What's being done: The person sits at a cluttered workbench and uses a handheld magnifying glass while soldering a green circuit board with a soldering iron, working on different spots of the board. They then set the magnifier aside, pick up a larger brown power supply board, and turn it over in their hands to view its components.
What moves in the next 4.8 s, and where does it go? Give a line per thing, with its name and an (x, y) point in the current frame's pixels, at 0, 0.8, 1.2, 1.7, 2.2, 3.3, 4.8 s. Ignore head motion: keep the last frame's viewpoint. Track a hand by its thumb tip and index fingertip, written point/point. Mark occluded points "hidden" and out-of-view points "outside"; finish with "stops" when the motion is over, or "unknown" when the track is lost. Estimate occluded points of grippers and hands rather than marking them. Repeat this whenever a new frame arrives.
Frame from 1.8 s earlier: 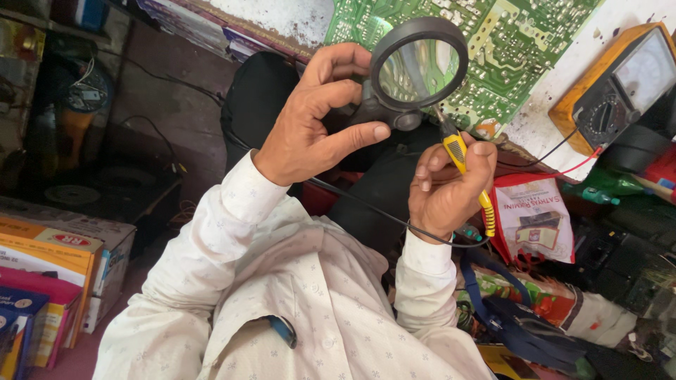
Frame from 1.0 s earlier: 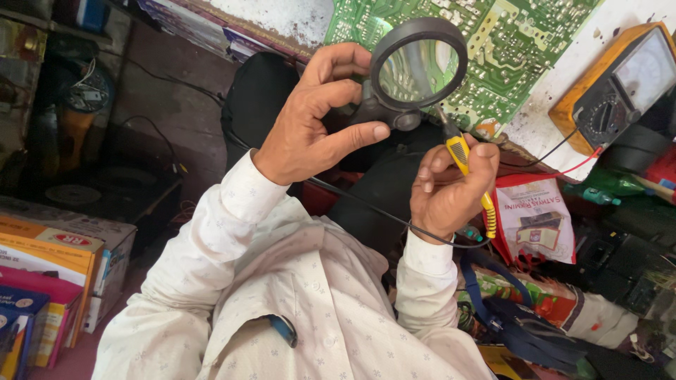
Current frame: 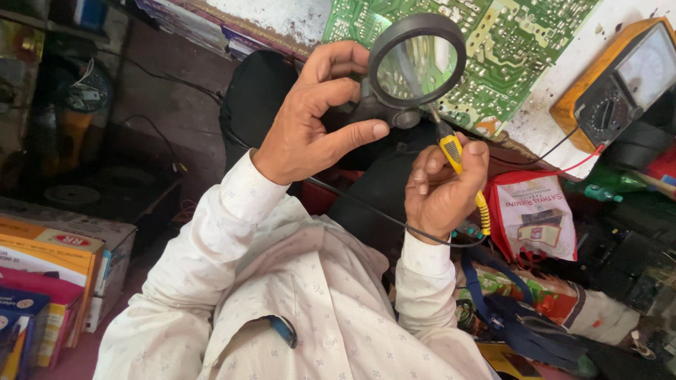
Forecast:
black handheld magnifying glass: (399, 93) (397, 91) (400, 92) (399, 93) (399, 94) (410, 106) (412, 95)
yellow-handled soldering iron: (450, 146) (451, 144) (453, 145) (453, 143) (453, 143) (496, 166) (500, 180)
left hand: (384, 136)/(359, 113) (381, 134)/(359, 112) (381, 135)/(360, 112) (382, 135)/(360, 112) (383, 136)/(361, 112) (394, 141)/(371, 118) (398, 133)/(374, 109)
right hand: (480, 146)/(461, 142) (480, 145)/(464, 139) (481, 145)/(466, 140) (483, 145)/(465, 140) (485, 143)/(465, 138) (530, 171)/(501, 159) (533, 186)/(506, 177)

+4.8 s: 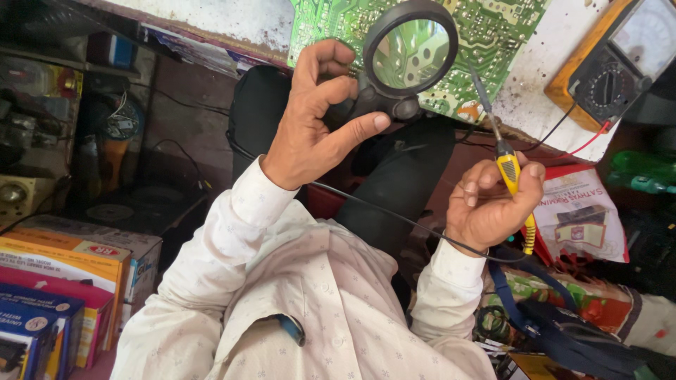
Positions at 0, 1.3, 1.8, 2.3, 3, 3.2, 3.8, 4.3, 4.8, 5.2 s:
black handheld magnifying glass: (394, 87) (412, 75) (409, 70) (409, 70) (406, 69) (409, 67) (425, 70) (421, 68) (416, 71) (422, 70)
yellow-handled soldering iron: (508, 167) (514, 183) (513, 186) (512, 188) (512, 187) (514, 189) (516, 194) stops
left hand: (384, 126)/(358, 105) (399, 114)/(376, 98) (396, 110)/(369, 102) (397, 109)/(372, 101) (396, 107)/(371, 100) (397, 106)/(369, 99) (413, 109)/(383, 101) (408, 108)/(379, 100) (405, 111)/(384, 98) (411, 109)/(382, 101)
right hand: (544, 170)/(514, 163) (545, 189)/(523, 178) (543, 192)/(523, 181) (542, 193)/(520, 182) (542, 192)/(521, 183) (544, 194)/(526, 183) (546, 201)/(523, 191) stops

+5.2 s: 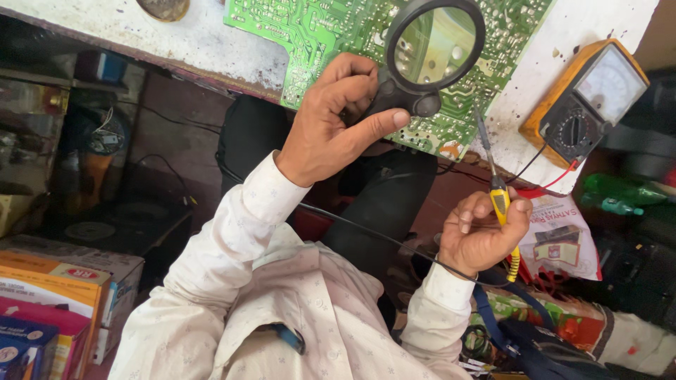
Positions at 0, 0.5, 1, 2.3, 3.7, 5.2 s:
black handheld magnifying glass: (412, 82) (413, 80) (371, 76) (476, 100) (468, 100) outside
yellow-handled soldering iron: (500, 199) (501, 198) (481, 198) (494, 214) (506, 209) outside
left hand: (402, 118)/(374, 110) (401, 116)/(374, 109) (351, 120)/(335, 108) (429, 132)/(408, 116) (420, 135)/(395, 118) (52, 192)/(53, 174)
right hand: (527, 206)/(504, 199) (528, 204)/(506, 193) (504, 203)/(494, 197) (519, 221)/(504, 210) (530, 219)/(513, 208) outside

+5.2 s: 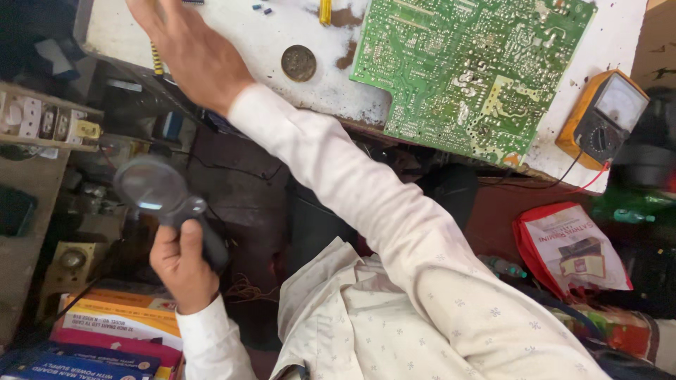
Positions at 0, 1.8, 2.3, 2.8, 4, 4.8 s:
black handheld magnifying glass: (174, 206) (249, 117) (249, 117) (249, 117) (204, 65) (199, 43)
yellow-handled soldering iron: (153, 42) hidden hidden hidden hidden (140, 55)
large circuit board with green and brown sides: (470, 65) (493, 61) (486, 71) (479, 81) (449, 43) (449, 43)
right hand: (167, 37)/outside (483, 169)/(492, 149) (420, 162)/(411, 148) (529, 174)/(528, 160) (398, 114)/(395, 107) outside

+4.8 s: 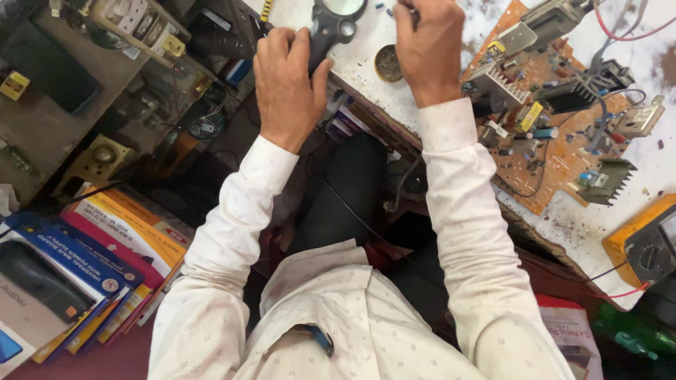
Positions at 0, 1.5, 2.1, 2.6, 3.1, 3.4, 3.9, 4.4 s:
black handheld magnifying glass: (332, 21) (338, 52) (338, 52) (338, 52) hidden hidden hidden hidden
large circuit board with green and brown sides: (555, 106) (555, 106) (555, 106) (569, 149) (553, 210) (553, 203) (553, 205) (544, 207)
left hand: (329, 62)/(306, 26) (345, 261)/(337, 250) (445, 151)/(449, 100) (449, 212)/(440, 173) (425, 248)/(424, 229) (423, 252)/(422, 235) (425, 254)/(426, 230) (416, 190)/(428, 178)
right hand: outside (416, 318)/(417, 311) (596, 209)/(625, 203) (651, 194)/outside (633, 286)/(674, 293) (629, 275)/(665, 274) (620, 271)/(659, 271) (614, 266)/(651, 264)

